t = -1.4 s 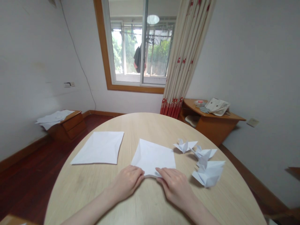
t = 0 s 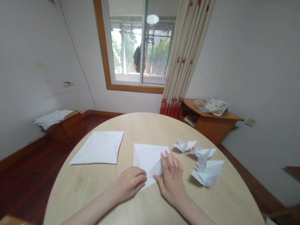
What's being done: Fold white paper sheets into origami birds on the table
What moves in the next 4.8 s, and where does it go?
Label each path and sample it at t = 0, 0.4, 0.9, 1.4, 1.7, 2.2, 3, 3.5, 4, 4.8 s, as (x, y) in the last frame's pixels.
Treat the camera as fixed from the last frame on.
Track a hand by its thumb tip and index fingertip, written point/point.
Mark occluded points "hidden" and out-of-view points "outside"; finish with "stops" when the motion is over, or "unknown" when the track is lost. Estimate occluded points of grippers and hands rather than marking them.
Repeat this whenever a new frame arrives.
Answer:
left hand: (144, 182)/(147, 182) (145, 184)/(149, 180) (146, 183)/(148, 180) (147, 184)/(149, 176) (147, 185)/(149, 175) (146, 187)/(149, 175) (143, 180)/(150, 175) (142, 180)/(150, 175) (142, 180)/(149, 176) (147, 186)/(148, 175)
right hand: (158, 171)/(162, 154) (158, 172)/(160, 155) (158, 172)/(160, 155) (158, 169)/(161, 154) (159, 170)/(161, 170) (158, 171)/(160, 178) (157, 176)/(158, 183) (151, 186)/(153, 193) (145, 199)/(147, 205) (152, 179)/(155, 186)

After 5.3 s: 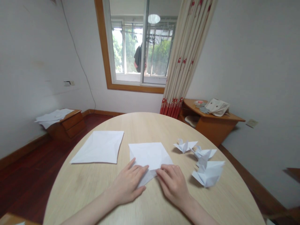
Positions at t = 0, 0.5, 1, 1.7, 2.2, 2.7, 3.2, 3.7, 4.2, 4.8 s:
left hand: (145, 185)/(150, 168) (138, 188)/(152, 173) (139, 180)/(152, 169) (140, 169)/(138, 151) (138, 169)/(137, 149) (138, 170)/(137, 151) (140, 169)/(135, 151) (140, 169)/(135, 152) (137, 168)/(138, 150) (136, 166)/(138, 148)
right hand: (161, 174)/(156, 172) (164, 170)/(160, 172) (163, 172)/(163, 176) (157, 175)/(156, 180) (155, 181)/(151, 178) (153, 181)/(146, 180) (153, 183)/(144, 174) (153, 184)/(145, 175) (153, 183)/(145, 174) (154, 186)/(140, 177)

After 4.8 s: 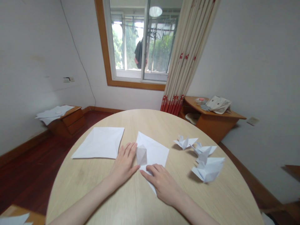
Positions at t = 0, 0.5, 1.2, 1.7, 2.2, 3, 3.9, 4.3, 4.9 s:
left hand: (137, 162)/(138, 144) (137, 162)/(139, 145) (136, 162)/(139, 145) (137, 163)/(139, 145) (137, 162)/(142, 147) (140, 168)/(146, 162) (148, 181)/(149, 179) (148, 180)/(150, 172) (150, 190)/(147, 165)
right hand: (154, 181)/(140, 172) (153, 181)/(142, 177) (156, 191)/(147, 186) (155, 191)/(148, 188) (165, 179)/(151, 170) (165, 179)/(150, 166) (157, 171)/(154, 161) (157, 172)/(154, 163) (152, 184)/(150, 168)

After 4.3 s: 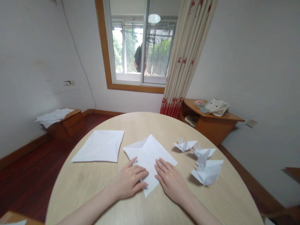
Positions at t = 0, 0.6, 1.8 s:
left hand: (148, 183)/(150, 175) (150, 194)/(147, 168) (139, 174)/(142, 175)
right hand: (157, 175)/(154, 166) (152, 188)/(150, 172) (165, 187)/(151, 174)

